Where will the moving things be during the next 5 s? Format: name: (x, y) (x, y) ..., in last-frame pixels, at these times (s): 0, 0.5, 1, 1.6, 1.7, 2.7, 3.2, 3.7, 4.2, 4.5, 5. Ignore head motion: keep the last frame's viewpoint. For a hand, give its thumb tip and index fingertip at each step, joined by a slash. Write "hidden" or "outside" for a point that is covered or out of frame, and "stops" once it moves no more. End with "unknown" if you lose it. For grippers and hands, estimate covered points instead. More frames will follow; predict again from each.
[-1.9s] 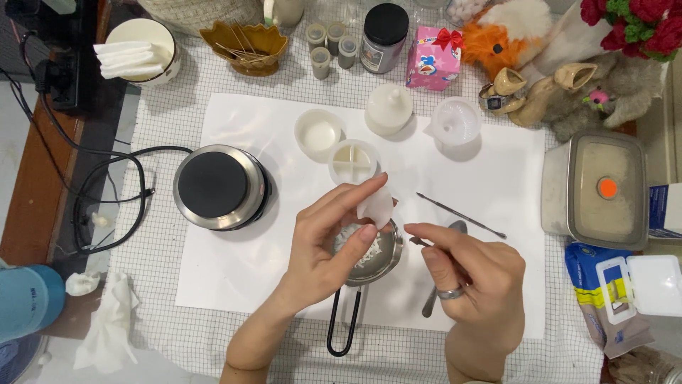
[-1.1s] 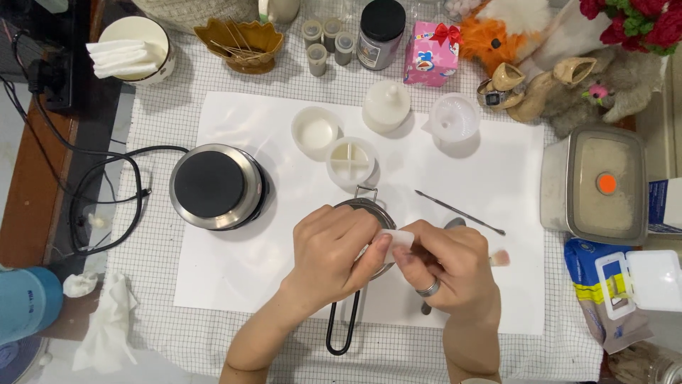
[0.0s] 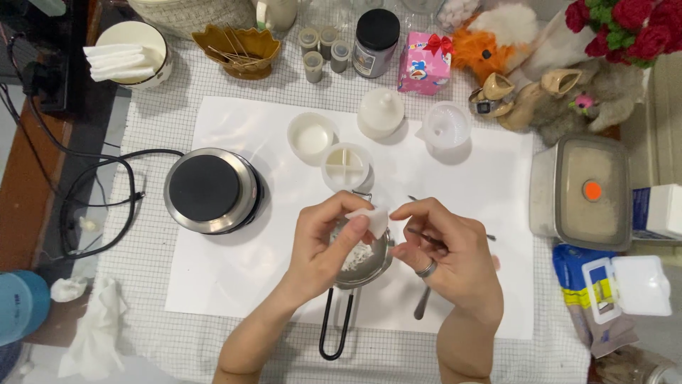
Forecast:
translucent white wax piece: (372, 220) (364, 213) (386, 244) (381, 239) (382, 242) (381, 255) (380, 273) (379, 262) (388, 255) (386, 229) (390, 246)
metal carving tool with blade tip: (430, 240) (427, 250) (423, 260) (431, 258) (431, 260) (416, 254) (428, 249) (431, 272) (426, 249) (438, 244) (415, 261)
left hand: (364, 216)/(376, 219) (364, 214)/(368, 222) (384, 248)/(379, 249) (372, 230)/(375, 267) (372, 232)/(374, 269) (384, 232)/(354, 268) (388, 247)/(357, 281) (380, 242)/(357, 276) (390, 250)/(368, 272) (394, 241)/(393, 232) (392, 247)/(377, 251)
right hand: (391, 242)/(398, 221) (445, 236)/(425, 210) (391, 293)/(404, 262) (385, 255)/(396, 264) (386, 256)/(399, 266) (393, 270)/(405, 258) (392, 244)/(399, 269) (380, 260)/(407, 276) (392, 260)/(393, 247) (401, 229)/(403, 231) (385, 264)/(406, 267)

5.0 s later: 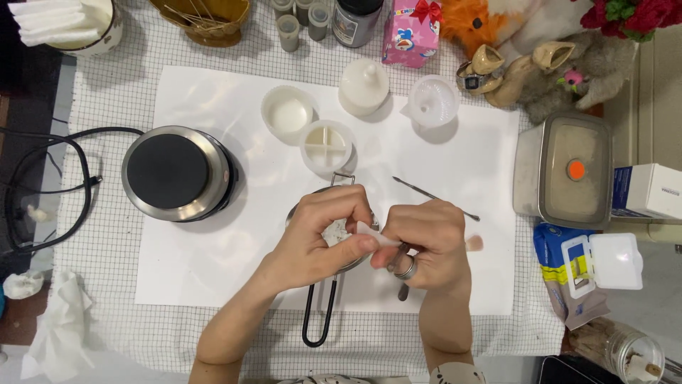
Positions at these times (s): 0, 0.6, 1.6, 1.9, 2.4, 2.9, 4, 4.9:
translucent white wax piece: (376, 236) (371, 242) (385, 241) (376, 268) (371, 267) (375, 263) (361, 262) (366, 234)
metal carving tool with blade tip: (403, 251) (423, 237) (423, 249) (428, 257) (429, 249) (415, 276) (426, 245) (406, 250)
left hand: (379, 238)/(362, 242) (367, 217)/(372, 241) (400, 255)/(369, 247) (390, 280)/(359, 282) (370, 279)/(345, 278) (384, 287)/(370, 264) (369, 274)/(349, 274) (379, 248)/(360, 240)
right hand: (371, 256)/(394, 256) (388, 234)/(389, 254) (392, 252)/(389, 240) (396, 265)/(394, 271) (399, 245)/(382, 260) (370, 291)/(385, 268) (375, 261)/(381, 266) (368, 241)/(372, 239)

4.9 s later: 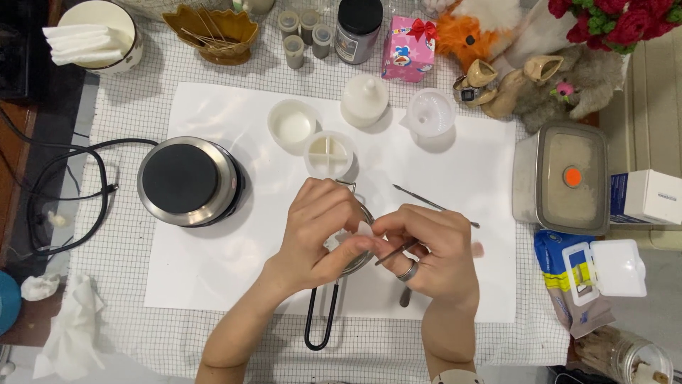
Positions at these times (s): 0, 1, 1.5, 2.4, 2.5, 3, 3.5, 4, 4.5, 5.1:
translucent white wax piece: (364, 231) (351, 188) (347, 191) (365, 210) (364, 212) (349, 227) (341, 220) (370, 237) (355, 227) (373, 251)
metal carving tool with blade tip: (403, 247) (413, 211) (385, 213) (380, 224) (386, 230) (391, 235) (388, 233) (409, 256) (411, 240) (431, 259)
left hand: (375, 243)/(360, 238) (347, 197)/(358, 199) (347, 206)/(367, 193) (378, 237)/(372, 220) (379, 230)/(370, 224) (349, 231)/(366, 234) (334, 215)/(356, 231) (367, 245)/(371, 229) (362, 243)/(358, 229) (365, 278)/(374, 274)
right hand: (366, 239)/(370, 237) (387, 212)/(393, 199) (387, 211)/(383, 205) (391, 229)/(392, 241) (388, 232)/(394, 243) (401, 235)/(389, 235) (389, 232)/(387, 239) (380, 240)/(383, 232) (381, 229)/(368, 220) (389, 246)/(370, 247)

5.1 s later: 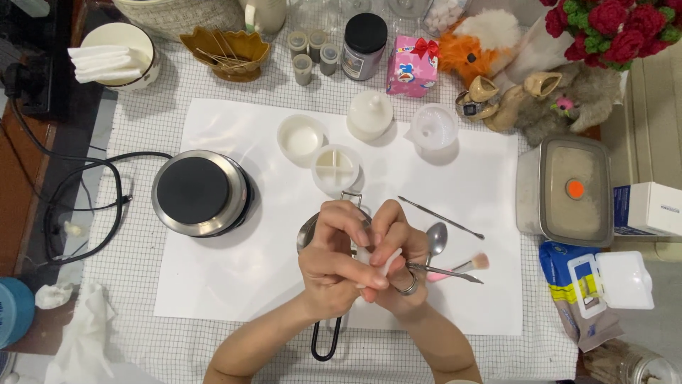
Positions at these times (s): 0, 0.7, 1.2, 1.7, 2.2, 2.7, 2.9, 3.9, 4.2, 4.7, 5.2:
translucent white wax piece: (378, 261) (386, 249) (392, 255) (392, 237) (375, 250) (370, 253) (367, 246) (332, 223) (340, 218) (337, 219) (347, 244)
metal carving tool with blade tip: (435, 270) (439, 266) (440, 274) (438, 268) (438, 274) (441, 278) (440, 269) (429, 250) (422, 242) (415, 242) (401, 249)
left hand: (371, 288)/(379, 284) (372, 275)/(376, 262) (390, 277)/(385, 263) (394, 255)/(390, 246) (383, 259)/(385, 235) (374, 257)/(371, 256) (362, 242)/(379, 242) (340, 223)/(349, 234) (344, 218)/(357, 227) (352, 217)/(365, 224) (350, 234)/(357, 222)
right hand: (394, 256)/(375, 258) (397, 253)/(374, 235) (397, 255)/(391, 239) (392, 238)/(406, 227) (391, 238)/(398, 231) (389, 254)/(388, 258) (382, 258)/(392, 217) (410, 247)/(414, 246) (405, 238)/(411, 238) (398, 242)/(403, 239) (383, 242)/(379, 244)

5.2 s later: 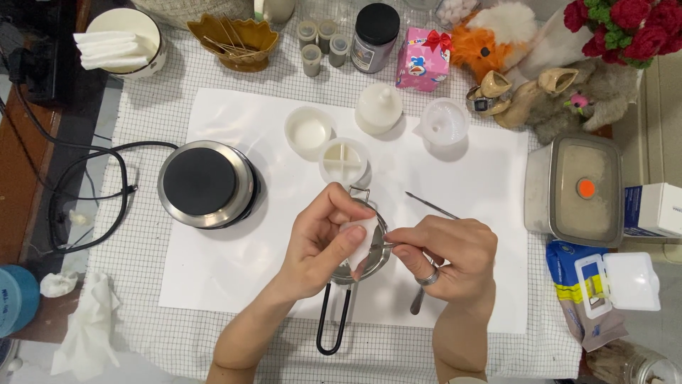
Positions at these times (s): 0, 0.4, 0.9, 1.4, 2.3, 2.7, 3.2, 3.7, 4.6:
translucent white wax piece: (358, 240) (364, 250) (367, 253) (370, 256) (377, 266) (376, 262) (372, 262) (353, 236) (376, 245)
metal carving tool with blade tip: (413, 246) (400, 247) (397, 246) (397, 247) (404, 247) (419, 244) hidden hidden (421, 273)
left hand: (361, 230)/(368, 219) (362, 240)/(369, 230) (350, 242)/(359, 233) (359, 248)/(363, 241) (368, 254)/(374, 250) (374, 249)/(382, 241) (366, 250)/(377, 239) (345, 226)/(346, 212) (380, 242)/(384, 244)
right hand: (395, 239)/(390, 241) (393, 242)/(388, 241) (389, 243)/(384, 240) (398, 244)/(387, 242) (408, 246)/(391, 240) (400, 244)/(406, 215) (415, 248)/(391, 250) (444, 259)/(408, 247) (385, 251)/(393, 246)

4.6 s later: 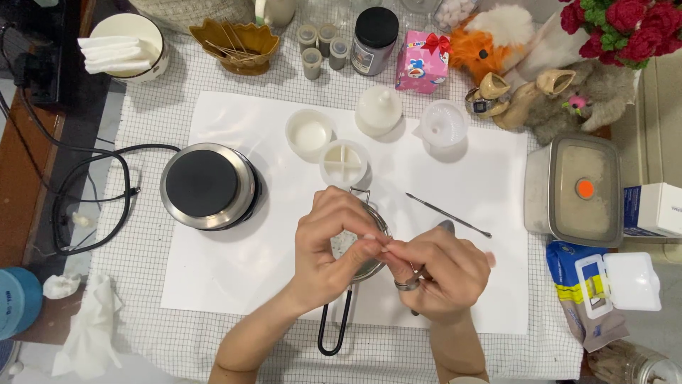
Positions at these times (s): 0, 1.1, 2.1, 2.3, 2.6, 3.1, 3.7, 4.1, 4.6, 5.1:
translucent white wax piece: (375, 245) (329, 201) (359, 241) (357, 247) (358, 251) (363, 257) (351, 248) (355, 253) (355, 246) (361, 257)
metal carving tool with blade tip: (420, 273) (417, 263) (387, 259) (384, 262) (384, 261) (388, 261) (377, 260) (381, 266) (380, 259) (383, 265)
left hand: (379, 242)/(383, 244) (321, 196)/(334, 214) (363, 243)/(377, 245) (361, 246)/(373, 250) (359, 252)/(374, 256) (368, 259)/(381, 257) (349, 247)/(363, 248) (359, 252)/(372, 258) (354, 243)/(366, 249) (363, 256)/(378, 260)
right hand: (384, 251)/(392, 247) (373, 290)/(381, 223) (393, 260)/(387, 257) (392, 261)/(381, 251) (391, 262)/(384, 256) (399, 259)/(388, 257) (383, 269)/(378, 266) (388, 267)/(381, 259) (385, 266)/(380, 262) (395, 259)/(386, 257)

